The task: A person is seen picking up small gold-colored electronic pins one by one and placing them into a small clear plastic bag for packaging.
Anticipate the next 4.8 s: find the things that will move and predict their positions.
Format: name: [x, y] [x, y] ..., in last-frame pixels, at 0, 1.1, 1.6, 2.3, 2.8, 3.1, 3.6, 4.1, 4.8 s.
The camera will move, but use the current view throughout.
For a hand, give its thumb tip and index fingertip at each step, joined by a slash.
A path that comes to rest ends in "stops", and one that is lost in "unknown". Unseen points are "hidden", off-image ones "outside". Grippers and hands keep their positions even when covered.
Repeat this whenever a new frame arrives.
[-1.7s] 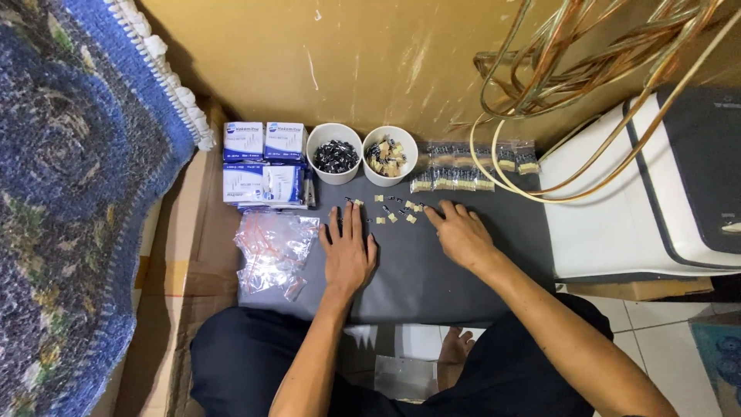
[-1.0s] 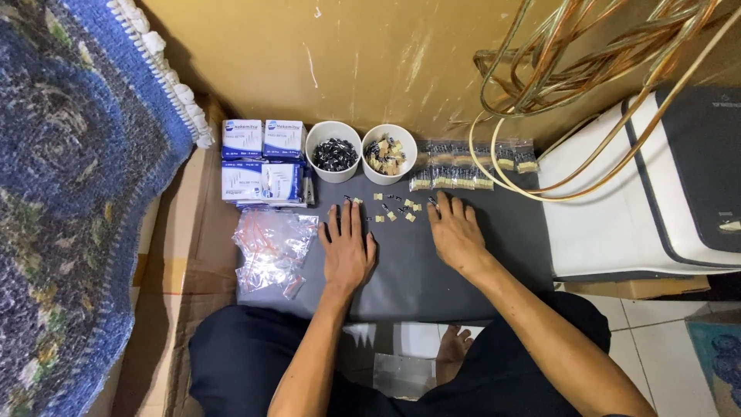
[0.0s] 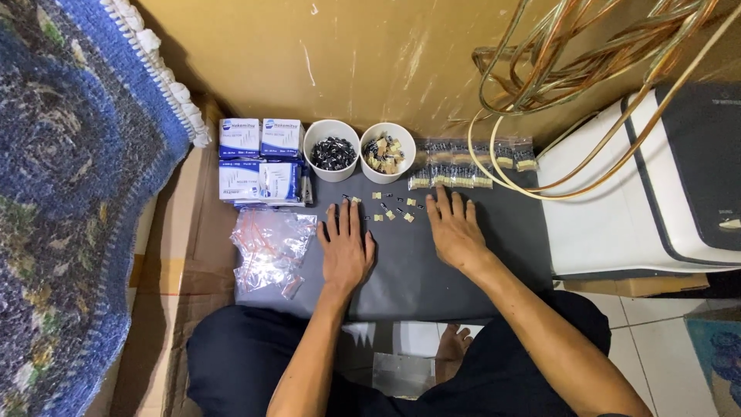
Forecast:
gold and black electronic pin: hidden hidden hidden hidden hidden hidden hidden [331, 214] [325, 197]
left hand: [366, 234]/[354, 202] [365, 233]/[354, 202] [366, 234]/[352, 203] [365, 233]/[336, 205] [360, 233]/[331, 205] [348, 240]/[326, 206] [337, 242]/[334, 210] [360, 255]/[357, 240] [356, 234]/[346, 212]
right hand: [449, 234]/[431, 201] [414, 243]/[384, 215] [406, 243]/[381, 219] [376, 218]/[358, 199] [375, 227]/[363, 214] [373, 235]/[359, 222] [354, 229]/[359, 225] [380, 224]/[378, 214] [394, 236]/[386, 219]

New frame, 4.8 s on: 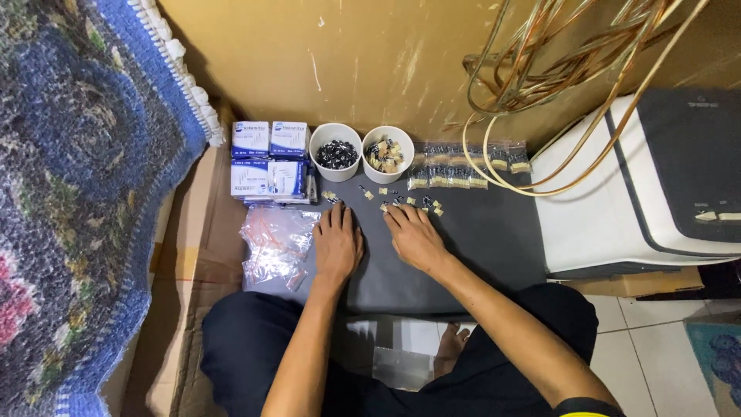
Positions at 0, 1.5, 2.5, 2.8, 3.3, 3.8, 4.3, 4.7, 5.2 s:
small clear plastic bag: hidden [336, 216] [393, 216] [388, 221] [388, 225] [396, 222] [390, 232] stops
left hand: [357, 231]/[348, 210] [335, 186]/[338, 175] [384, 221]/[384, 220] [388, 224]/[385, 225] [391, 228]/[383, 229] [397, 224]/[395, 219] [400, 224]/[396, 210] [401, 224]/[396, 206] [400, 226]/[396, 201]
right hand: [393, 233]/[386, 217] [332, 226]/[331, 219] [403, 216]/[399, 196] [398, 219]/[395, 217] [394, 222]/[393, 221] [404, 214]/[401, 212] stops

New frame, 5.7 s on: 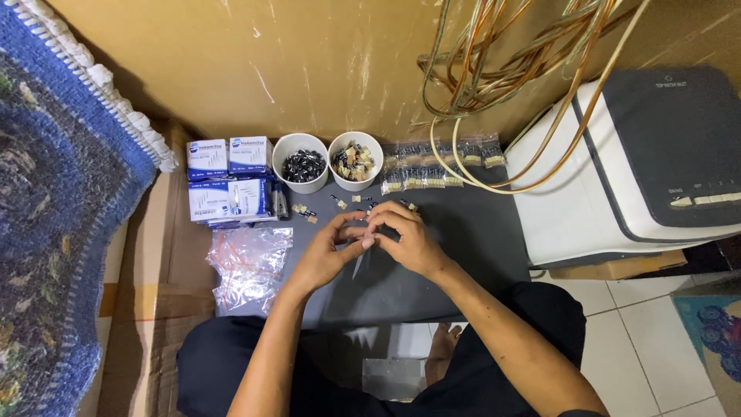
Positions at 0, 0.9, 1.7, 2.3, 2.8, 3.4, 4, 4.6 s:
small clear plastic bag: [362, 251] [381, 244] [374, 253] [368, 252] [366, 252] [370, 238] [365, 237] [357, 242]
left hand: [374, 246]/[369, 215] [372, 243]/[368, 230] [368, 236]/[368, 237] [369, 231]/[370, 214] [374, 235]/[378, 228] [369, 230]/[382, 222] [374, 240]/[376, 221] [370, 258]/[368, 232]
right hand: [369, 234]/[369, 232] [370, 231]/[370, 230] [379, 234]/[378, 232] [370, 245]/[369, 218] [375, 242]/[375, 221] [373, 246]/[373, 225] [374, 243]/[375, 218] [371, 246]/[368, 250]

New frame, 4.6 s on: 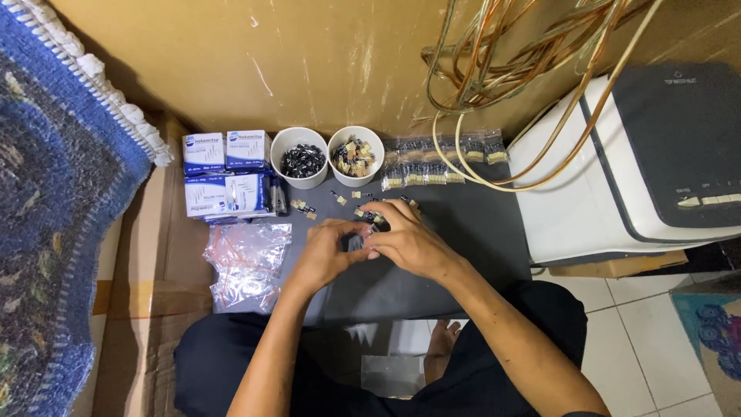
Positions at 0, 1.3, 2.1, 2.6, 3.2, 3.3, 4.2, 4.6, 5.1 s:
small clear plastic bag: [358, 240] [359, 229] [358, 224] stops
gold and black electronic pin: hidden [412, 209] [367, 219] [364, 223] hidden hidden hidden hidden hidden
gold and black electronic pin: [412, 203] hidden hidden hidden hidden hidden [412, 194] [371, 213] [367, 219]
left hand: [371, 257]/[369, 230] [374, 242]/[363, 216] [367, 234]/[358, 212] [370, 234]/[360, 210] [366, 232]/[360, 213] [364, 225]/[354, 209] [366, 227]/[355, 206] stops
right hand: [372, 245]/[368, 248] [412, 209]/[411, 203] [376, 218]/[377, 209] [367, 223]/[364, 216] [364, 237]/[358, 221] [382, 206]/[375, 203] [409, 202]/[404, 191] [382, 213]/[380, 199] [371, 217]/[370, 210]

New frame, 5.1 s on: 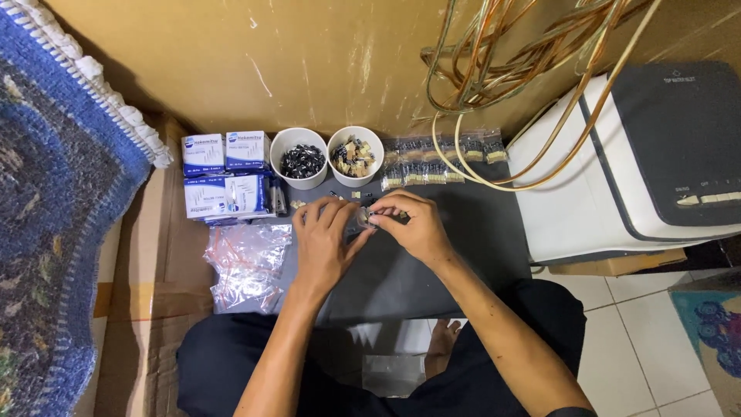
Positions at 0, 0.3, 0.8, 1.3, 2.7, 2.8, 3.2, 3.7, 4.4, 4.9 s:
gold and black electronic pin: hidden hidden hidden [404, 212] [371, 220] [369, 221] hidden hidden hidden hidden
left hand: [371, 230]/[358, 208] [371, 229]/[357, 208] [370, 228]/[356, 208] [367, 226]/[355, 204] [372, 231]/[360, 208] [372, 231]/[362, 208] [371, 231]/[362, 208] [374, 239]/[360, 204] [370, 238]/[370, 234] [371, 239]/[372, 234]
right hand: [371, 217]/[371, 210] [374, 216]/[372, 210] [371, 223]/[367, 218] [406, 210]/[409, 205] [377, 215]/[370, 209] [376, 216]/[369, 213] [374, 215]/[369, 213] [376, 219]/[369, 215] [375, 224]/[373, 211] [375, 227]/[377, 207]

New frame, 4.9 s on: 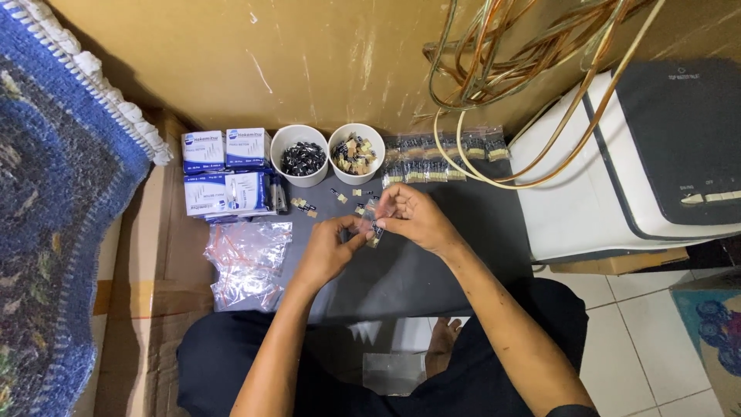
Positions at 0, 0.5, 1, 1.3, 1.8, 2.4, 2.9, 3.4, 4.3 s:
left hand: [371, 237]/[373, 231] [373, 240]/[373, 232] [369, 228]/[371, 225] [371, 240]/[366, 233] [378, 246]/[361, 245] [375, 237]/[371, 235] [370, 227]/[368, 226] [367, 226]/[366, 225] [360, 223]/[360, 220]
right hand: [376, 225]/[378, 204] [373, 232]/[374, 196] [373, 230]/[373, 196] [375, 232]/[369, 203] [375, 237]/[364, 209] [382, 229]/[374, 200] [379, 226]/[375, 199] [374, 227]/[371, 203] [383, 206]/[381, 190]

